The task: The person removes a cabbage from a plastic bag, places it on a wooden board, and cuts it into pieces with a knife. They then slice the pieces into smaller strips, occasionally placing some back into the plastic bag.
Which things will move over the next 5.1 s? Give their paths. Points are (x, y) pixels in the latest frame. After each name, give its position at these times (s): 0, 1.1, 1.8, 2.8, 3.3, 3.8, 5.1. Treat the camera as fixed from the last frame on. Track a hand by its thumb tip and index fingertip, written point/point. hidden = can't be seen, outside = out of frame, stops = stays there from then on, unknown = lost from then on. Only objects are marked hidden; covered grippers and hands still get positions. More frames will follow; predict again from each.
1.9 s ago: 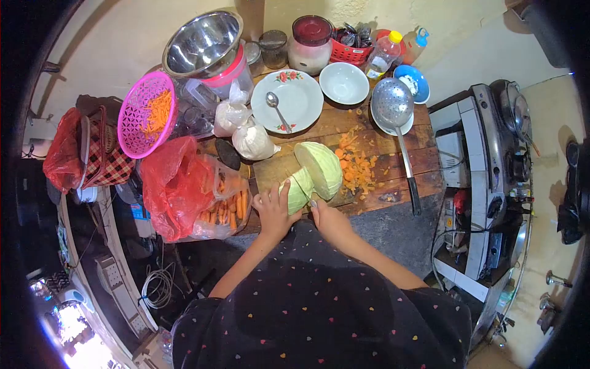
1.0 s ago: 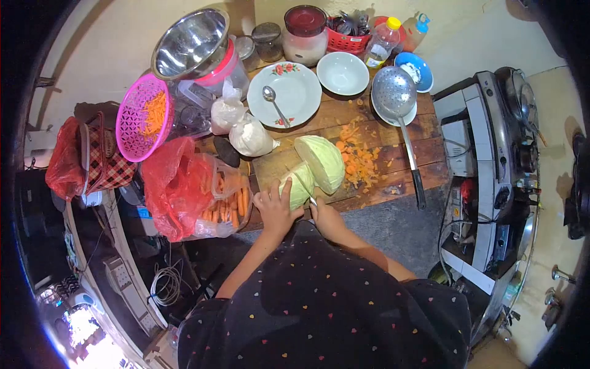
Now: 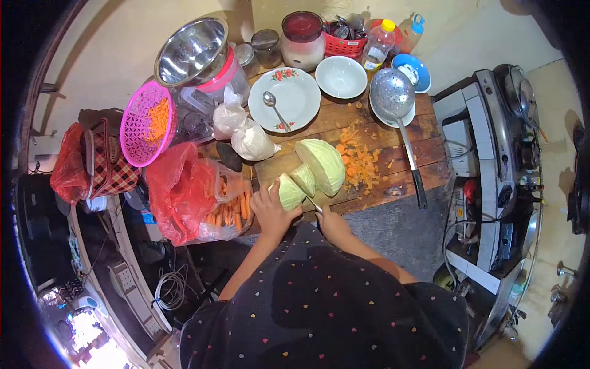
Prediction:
kitchen knife: (305, 195) (284, 209) (274, 211) (286, 209) (298, 223) hidden (308, 225)
left hand: (299, 207)/(277, 181) (267, 209)/(256, 195) (265, 212)/(258, 200) (266, 212)/(259, 201) (291, 208)/(294, 192) (296, 202)/(301, 187) (298, 201)/(304, 185)
right hand: (317, 214)/(324, 212) (293, 225)/(304, 224) (289, 230)/(299, 228) (295, 226)/(304, 223) (294, 222)/(303, 217) (297, 224)/(306, 221) (315, 237)/(322, 235)

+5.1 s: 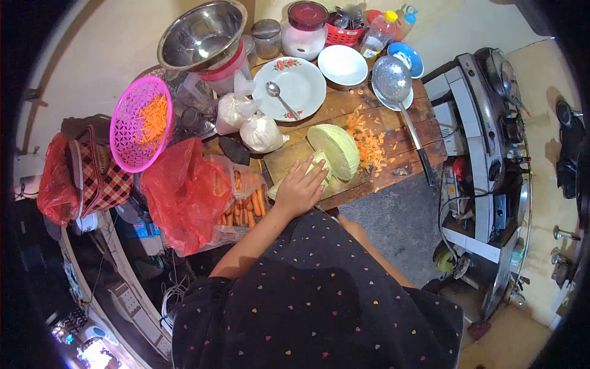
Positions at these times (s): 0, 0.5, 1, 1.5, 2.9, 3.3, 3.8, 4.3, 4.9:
kitchen knife: (325, 213) (316, 186) (298, 183) (288, 170) (304, 173) (315, 167) (337, 161) (324, 166) (309, 192)
thick cabbage chunk: (302, 182) (309, 182) (308, 175) (308, 175) (308, 175) (308, 175) (313, 175) (304, 191) (295, 200)
small pale cabbage end piece: (274, 192) (274, 192) (291, 192) (282, 191) (184, 178) (178, 185) stops
left hand: (321, 187)/(326, 171) (301, 193)/(305, 182) (283, 185)/(284, 172) (287, 201)/(269, 173) (190, 185)/(167, 185) (185, 186)/(162, 188) (317, 180)/(293, 167) (309, 203)/(291, 187) (296, 211)/(278, 205)
right hand: (335, 223)/(340, 222) (317, 198)/(326, 191) (304, 204)/(314, 189) (299, 198)/(310, 183) (304, 189)/(312, 186) (301, 191)/(321, 172) (328, 187)/(337, 177) (320, 205)/(326, 185) (315, 211)/(316, 188)

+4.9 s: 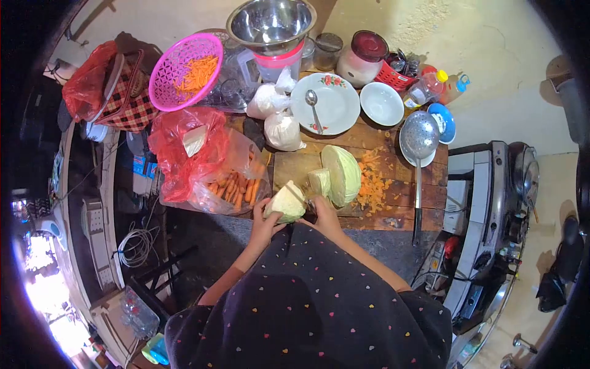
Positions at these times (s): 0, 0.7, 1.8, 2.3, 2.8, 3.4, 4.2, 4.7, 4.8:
kitchen knife: (301, 200) (325, 178) (346, 184) (370, 191) (368, 192) (366, 194) (376, 198) (357, 202) (356, 201)
large cabbage half: (342, 174) (342, 174) (342, 174) (342, 174) (342, 174) (345, 178) (351, 183) (338, 187) (337, 187)
thick cabbage chunk: (286, 203) (215, 171) (172, 147) stops
small leafy cabbage wedge: (319, 182) (319, 182) (319, 182) (322, 180) (292, 172) stops
left hand: (282, 211)/(268, 200) (203, 182)/(194, 172) (163, 148)/(155, 161) (325, 193)/(316, 167) (287, 180)/(282, 170) (325, 177)/(350, 155) (348, 198)/(355, 168) (335, 203)/(344, 171) (334, 202)/(340, 172)
right hand: (298, 220)/(309, 199) (318, 201)/(320, 199) (334, 206)/(336, 203) (357, 209)/(356, 211) (357, 214)/(358, 217) (357, 215)/(357, 213) (367, 220)/(367, 220) (362, 219)/(361, 222) (362, 219)/(362, 224)

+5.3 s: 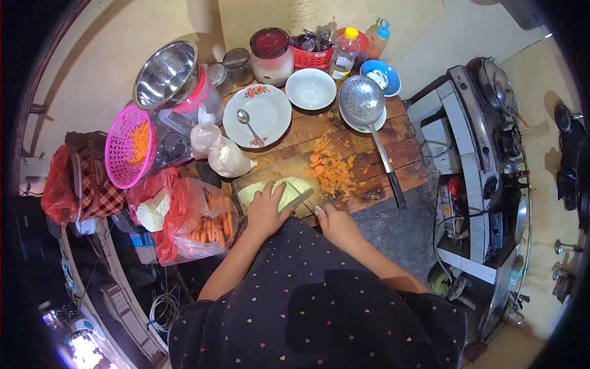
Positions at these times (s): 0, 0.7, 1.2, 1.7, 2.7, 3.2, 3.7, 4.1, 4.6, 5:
kitchen knife: (305, 200) (312, 195) (301, 200) (291, 189) (306, 204) (296, 217) (289, 206) (283, 205) (285, 195) (289, 198)
left hand: (290, 210)/(283, 184) (291, 208)/(280, 186) (290, 207)/(279, 185) (290, 209)/(278, 191) (290, 208)/(277, 189) (278, 216)/(267, 199) (285, 211)/(277, 198) (281, 213)/(274, 202) (282, 212)/(276, 201) (283, 212)/(278, 200)
right hand: (318, 210)/(326, 216) (323, 208)/(328, 211) (316, 214)/(324, 214) (306, 206)/(313, 207) (314, 220)/(320, 218) (304, 227)/(312, 224) (302, 225)/(312, 225) (294, 224)/(304, 225) (296, 216)/(304, 214) (298, 216)/(306, 215)

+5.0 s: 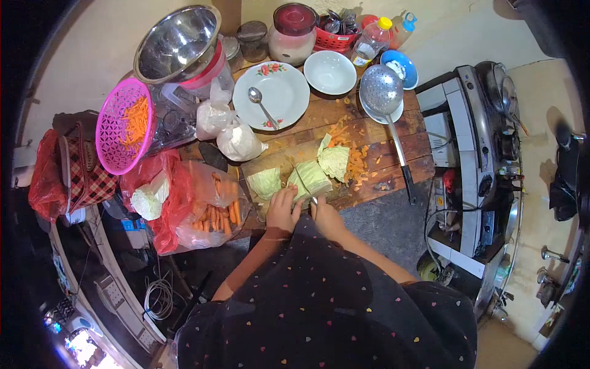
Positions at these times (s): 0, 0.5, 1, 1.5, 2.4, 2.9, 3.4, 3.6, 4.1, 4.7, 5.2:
kitchen knife: (304, 185) (307, 192) (316, 198) (361, 159) stops
large cabbage half: (310, 180) (310, 182) (315, 175) (315, 175) (315, 173) (314, 172) (326, 158) (329, 158) (283, 164) (140, 198) (159, 187)
medium cabbage wedge: hidden hidden (292, 188) (296, 185) (296, 184) (296, 187) (254, 198) (188, 213) (154, 223) (163, 220) (161, 221)
left hand: (300, 201)/(295, 189) (301, 204)/(296, 192) (296, 203)/(284, 189) (306, 202)/(288, 169) (306, 203)/(288, 170) (308, 203)/(289, 173) (267, 219)/(233, 191) (203, 225)/(162, 217) (157, 222)/(138, 225) (165, 224)/(147, 227) (163, 223)/(147, 225)
right hand: (312, 205)/(319, 203) (316, 214)/(324, 212) (329, 223)/(336, 218) (361, 181)/(368, 172) (317, 188)/(327, 155) (314, 191)/(317, 160) (328, 171)/(345, 144) (330, 169)/(344, 145) (282, 179)/(298, 151) (149, 213)/(135, 185) (162, 195)/(160, 161)

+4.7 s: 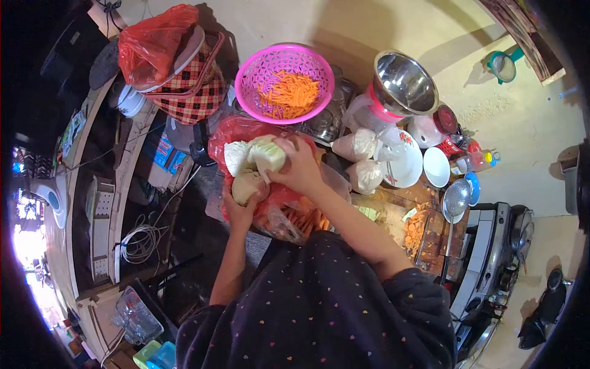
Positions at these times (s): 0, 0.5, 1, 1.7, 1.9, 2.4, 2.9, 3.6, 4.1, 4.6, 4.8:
kitchen knife: (425, 235) (425, 235) (425, 235) (425, 235) (425, 235) (425, 235) (425, 235) (426, 234) (430, 237) (393, 256) (404, 243)
large cabbage half: (268, 155) (282, 159) (284, 167) (285, 171) (286, 168) stops
small leafy cabbage wedge: (369, 214) (369, 214) (369, 214) (369, 214) (369, 214) (369, 214) (369, 214) (371, 220) (371, 220) (373, 224) (376, 231)
left hand: (257, 193)/(230, 181) (257, 192)/(234, 180) (259, 197)/(240, 182) (252, 194)/(248, 183) (251, 194)/(245, 182) (246, 198)/(236, 186) (360, 234)/(363, 219) (366, 235)/(379, 212) (369, 234)/(379, 211) (371, 238)/(381, 215) (371, 242)/(384, 221)
right hand: (271, 175)/(281, 141) (285, 169)/(303, 141) (288, 182)/(295, 155) (288, 185)/(290, 158) (289, 181)/(294, 152) (344, 186)/(350, 174) (411, 254)/(421, 251) (422, 251)/(425, 251) (427, 250)/(426, 250) (396, 266)/(399, 264) (405, 255)/(407, 256)

